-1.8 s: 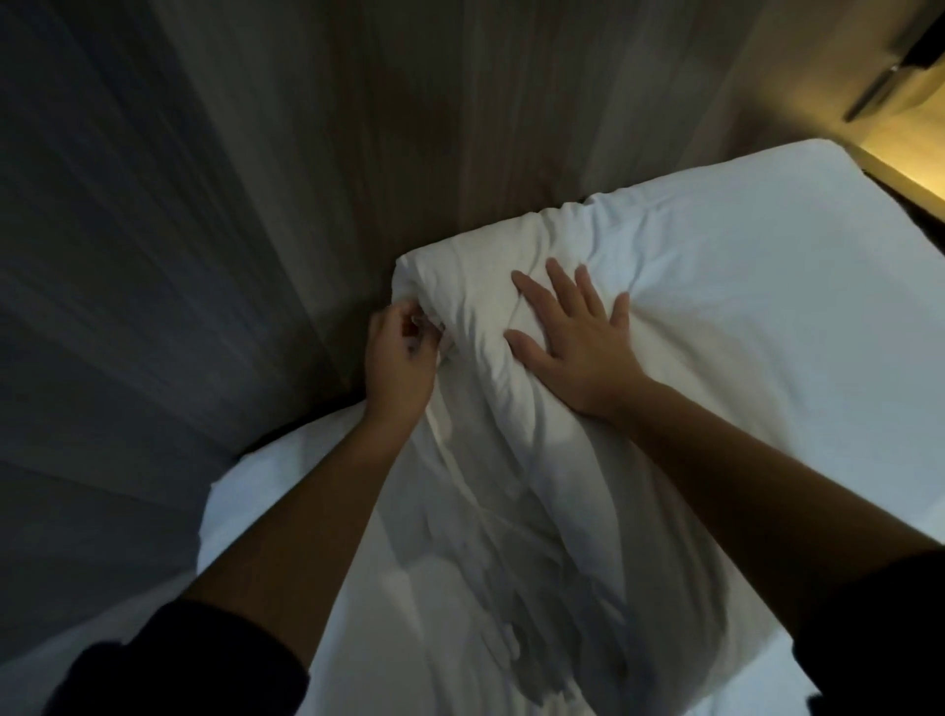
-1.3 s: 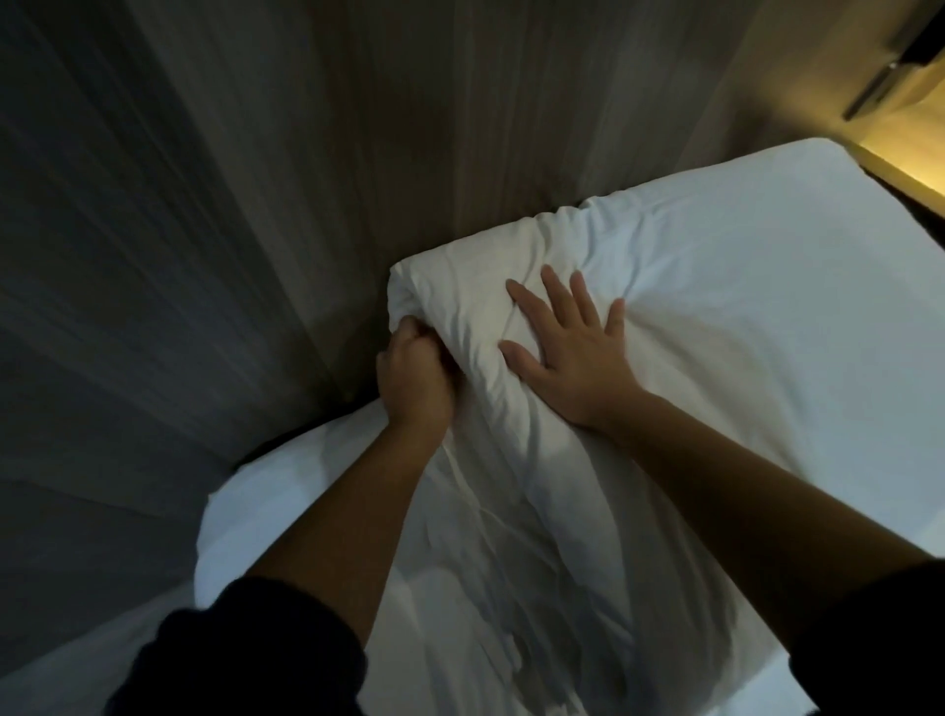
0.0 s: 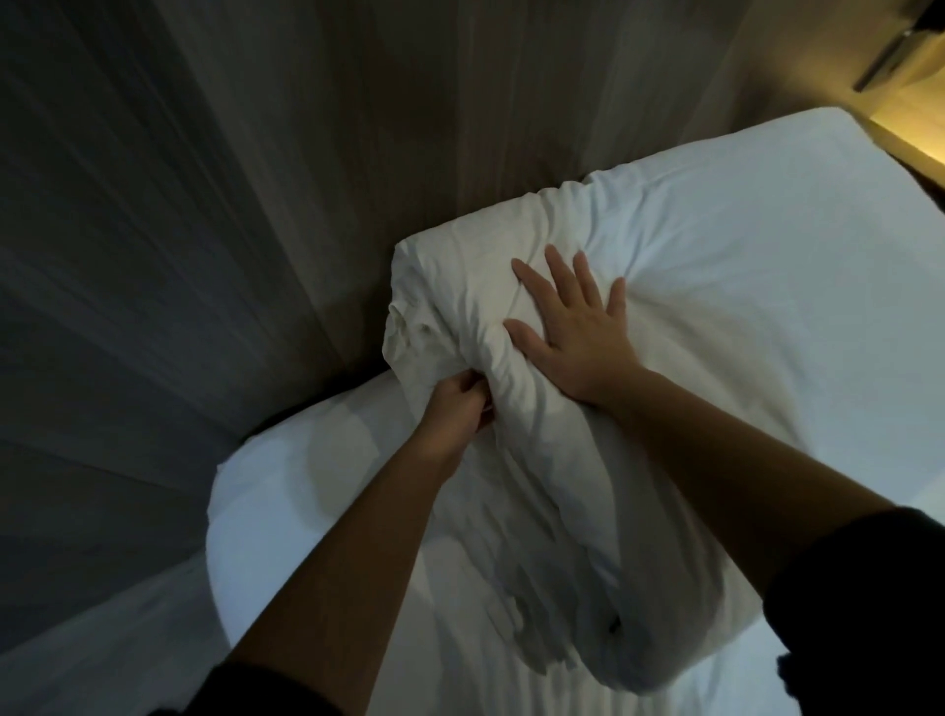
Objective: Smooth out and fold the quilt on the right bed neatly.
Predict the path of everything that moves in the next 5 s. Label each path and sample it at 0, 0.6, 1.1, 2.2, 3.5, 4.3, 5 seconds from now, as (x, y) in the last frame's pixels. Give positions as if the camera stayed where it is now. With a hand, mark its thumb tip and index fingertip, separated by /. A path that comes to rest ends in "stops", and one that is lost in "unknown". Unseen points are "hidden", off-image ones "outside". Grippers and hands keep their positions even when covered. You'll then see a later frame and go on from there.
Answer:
folded white quilt: (672, 362) (702, 373) (734, 372) (706, 378) hidden (719, 355) (662, 356)
left hand: (496, 370)/(511, 367) (542, 498)/(525, 512) (541, 467)/(568, 465) (499, 411)/(500, 407) unknown
right hand: (511, 317)/(519, 258) (536, 359)/(539, 294) (558, 415)/(558, 339) (589, 489)/(613, 408) unknown

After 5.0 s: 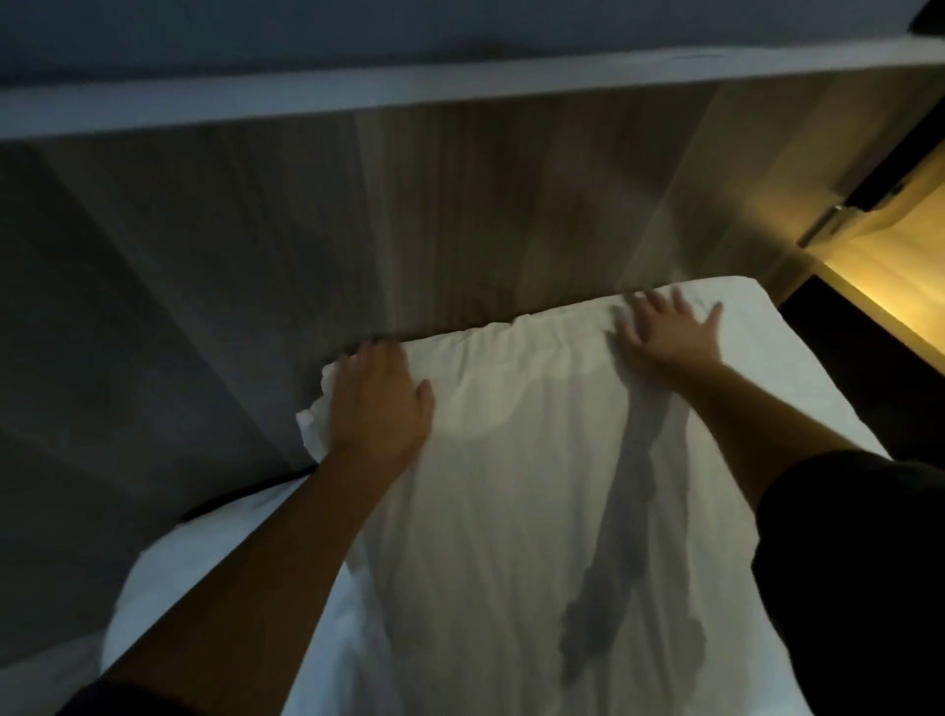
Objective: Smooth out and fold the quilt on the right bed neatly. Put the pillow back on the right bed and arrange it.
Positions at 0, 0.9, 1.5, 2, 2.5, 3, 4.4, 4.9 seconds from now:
folded white quilt: (576, 495) (569, 482) (596, 488) (583, 482) (540, 507) stops
left hand: (424, 374)/(390, 339) (436, 376)/(404, 347) (522, 487)/(483, 416) (526, 656)/(500, 554) outside unknown
right hand: (612, 319)/(629, 298) (557, 326)/(549, 301) (597, 438)/(587, 386) (610, 549)/(603, 486) outside unknown

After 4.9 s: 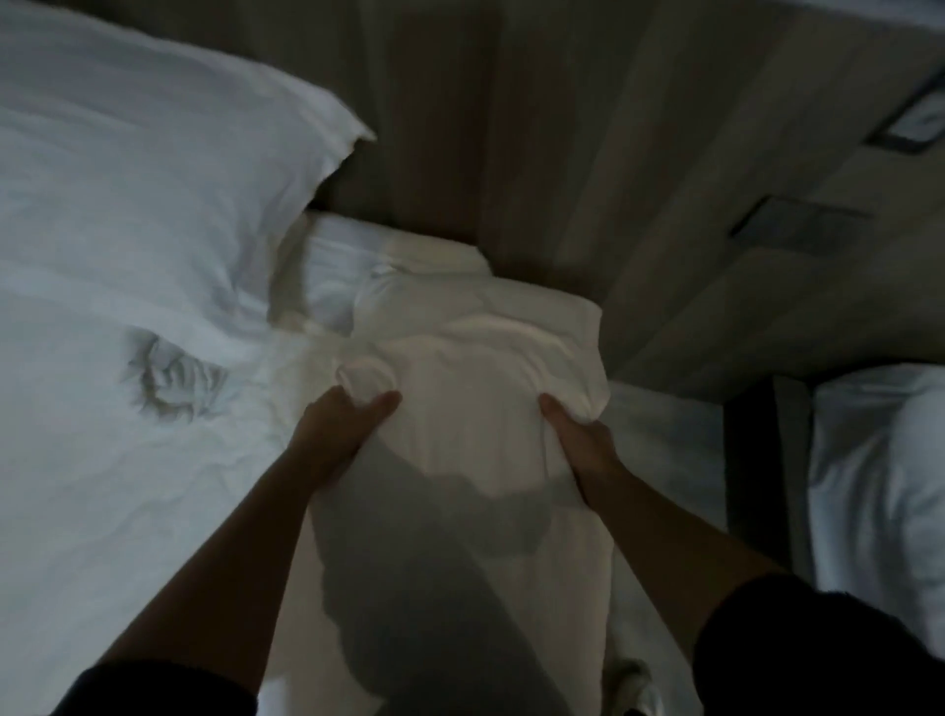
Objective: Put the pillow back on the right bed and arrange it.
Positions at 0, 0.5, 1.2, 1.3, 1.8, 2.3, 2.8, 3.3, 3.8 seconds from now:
white pillow: (465, 495) outside outside outside outside outside outside outside outside
left hand: (398, 395)/(365, 395) outside/(834, 411) outside outside outside outside outside outside outside
right hand: (543, 391)/(570, 407) outside outside outside outside outside outside outside outside

